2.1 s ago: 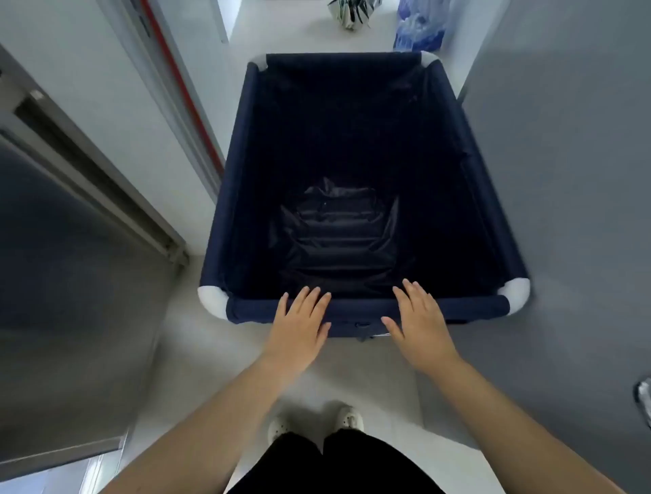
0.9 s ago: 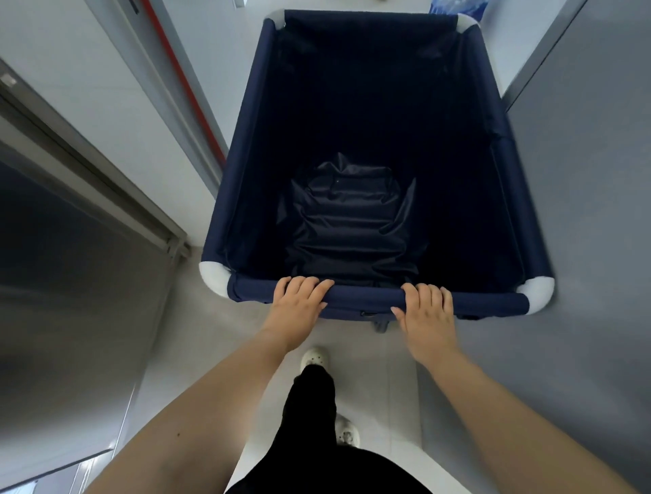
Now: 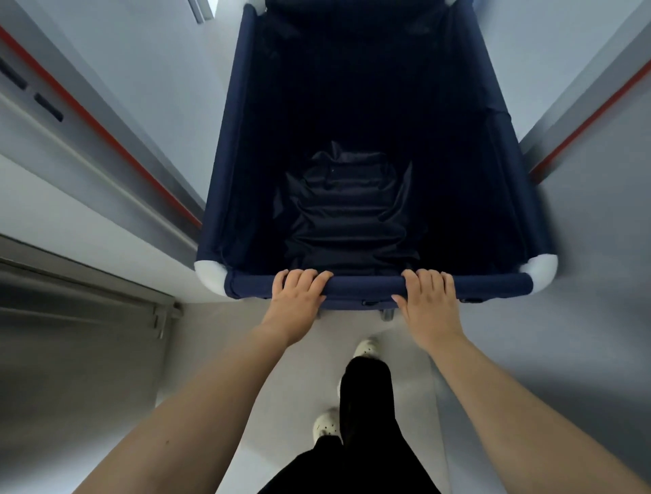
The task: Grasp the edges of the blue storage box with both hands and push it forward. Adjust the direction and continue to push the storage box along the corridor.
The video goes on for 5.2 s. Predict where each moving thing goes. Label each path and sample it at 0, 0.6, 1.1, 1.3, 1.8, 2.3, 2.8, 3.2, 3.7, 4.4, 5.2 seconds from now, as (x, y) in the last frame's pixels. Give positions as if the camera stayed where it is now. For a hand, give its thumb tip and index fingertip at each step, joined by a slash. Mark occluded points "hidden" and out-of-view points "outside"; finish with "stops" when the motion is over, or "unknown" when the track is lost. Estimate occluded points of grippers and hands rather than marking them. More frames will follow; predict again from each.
navy blue fabric storage cart: (366, 153) (372, 73) (358, 30) (350, 14) outside outside outside outside outside outside outside
left hand: (319, 294)/(323, 272) (327, 201)/(330, 186) (326, 153)/(331, 138) (324, 131)/(328, 117) (335, 89)/(338, 76) (394, 54)/(391, 38) (433, 39)/(437, 15) (431, 33)/(437, 15) (369, 17)/(380, 7) (375, 27)/(385, 15) (409, 52)/(423, 40)
right hand: (398, 297)/(412, 279) (394, 202)/(408, 190) (386, 153)/(401, 141) (382, 133)/(395, 121) (389, 90)/(401, 79) (436, 34)/(444, 31) (478, 4)/(483, 6) (450, 17)/(458, 18) (410, 21)/(421, 26) (410, 38)/(420, 36) (443, 65)/(458, 68)

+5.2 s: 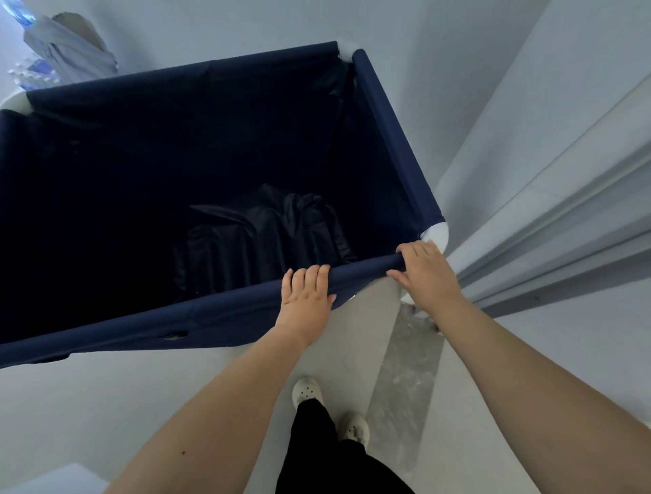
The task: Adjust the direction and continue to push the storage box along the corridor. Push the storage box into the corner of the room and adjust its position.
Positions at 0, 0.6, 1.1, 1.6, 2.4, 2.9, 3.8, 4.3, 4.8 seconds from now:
navy blue fabric storage cart: (209, 204) (253, 196) (258, 192) (250, 192) (172, 187) (108, 190) (28, 180) outside outside
left hand: (331, 291)/(322, 262) (379, 290)/(372, 260) (270, 312)/(257, 276) (169, 324)/(163, 298) (101, 317)/(106, 292) (34, 331)/(51, 294) outside outside outside
right hand: (388, 269)/(400, 254) (434, 269)/(448, 251) (375, 296)/(373, 265) (255, 312)/(268, 284) (197, 309)/(217, 287) (161, 302)/(180, 274) (41, 327)/(63, 296) outside outside

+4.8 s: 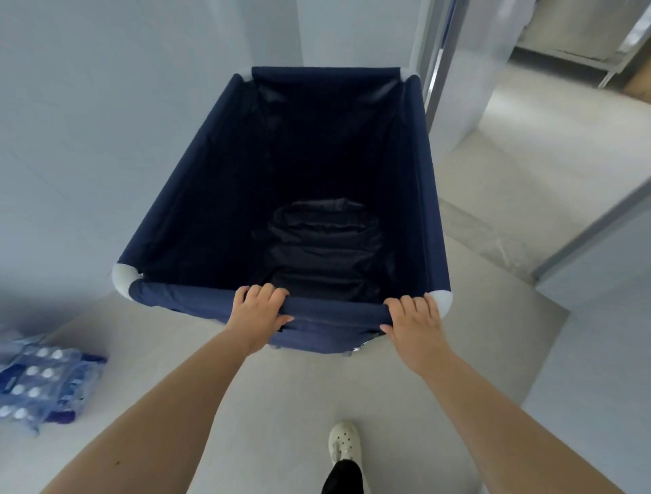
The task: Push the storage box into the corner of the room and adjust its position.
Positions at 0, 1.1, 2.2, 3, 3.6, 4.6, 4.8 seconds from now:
navy blue fabric storage cart: (305, 204) (322, 126) (290, 147) (257, 207) (263, 183) (278, 129) (274, 126)
left hand: (288, 315)/(279, 299) (297, 232)/(295, 216) (250, 234)/(254, 221) (211, 332)/(207, 315) (225, 289)/(215, 276) (237, 207)/(232, 198) (228, 205)/(224, 193)
right hand: (388, 334)/(395, 313) (382, 240)/(389, 222) (373, 264)/(371, 239) (381, 349)/(370, 317) (378, 296)/(369, 273) (357, 224)/(353, 205) (347, 221)/(343, 203)

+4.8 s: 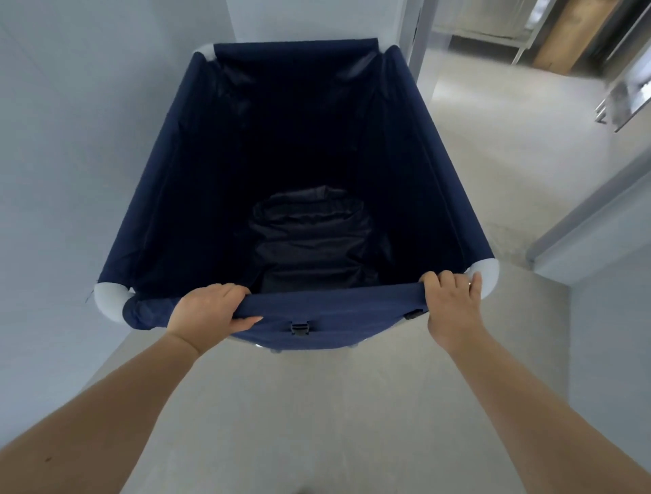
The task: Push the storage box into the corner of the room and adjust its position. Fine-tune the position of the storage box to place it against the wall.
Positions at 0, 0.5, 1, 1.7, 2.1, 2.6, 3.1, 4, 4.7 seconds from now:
navy blue fabric storage cart: (300, 188) (268, 182) (235, 161) (252, 157) (229, 146) (187, 126) (177, 120) (213, 99) (241, 108)
left hand: (252, 318)/(242, 303) (212, 291)/(200, 277) (165, 264)/(162, 256) (160, 269)/(147, 246) (130, 252)/(117, 224) (90, 216)/(83, 187) (84, 204)/(77, 176) (278, 188)/(268, 181) (329, 143)/(317, 130)
right hand: (445, 307)/(426, 280) (381, 302)/(374, 280) (337, 304)/(324, 275) (262, 285)/(211, 261) (222, 267)/(167, 240) (161, 241)/(114, 202) (136, 233)/(107, 194) (283, 197)/(273, 176) (350, 114)/(341, 91)

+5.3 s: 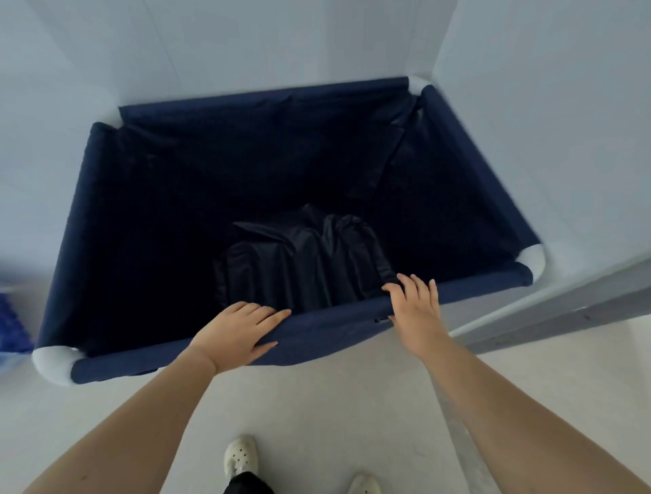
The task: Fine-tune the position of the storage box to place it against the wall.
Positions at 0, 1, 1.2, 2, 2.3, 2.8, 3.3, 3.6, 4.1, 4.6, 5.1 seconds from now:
navy blue fabric storage cart: (280, 224) (285, 214) (284, 215) (276, 212) (269, 205) (269, 209) (279, 212) (281, 213) (287, 213) (292, 215) (295, 218)
left hand: (275, 339)/(284, 309) (305, 325)/(306, 303) (304, 327)/(305, 304) (192, 353)/(199, 328) (195, 349)/(202, 330) (129, 366)/(120, 333) (133, 357)/(117, 321) stops
right hand: (403, 318)/(387, 284) (492, 264)/(527, 260) (491, 270)/(525, 262) (216, 347)/(224, 317) (226, 348)/(234, 320) (262, 336)/(276, 305) (268, 340)/(275, 307) (270, 344)/(273, 307) (272, 338)/(272, 307) (276, 333)/(274, 310) (275, 333)/(274, 311)

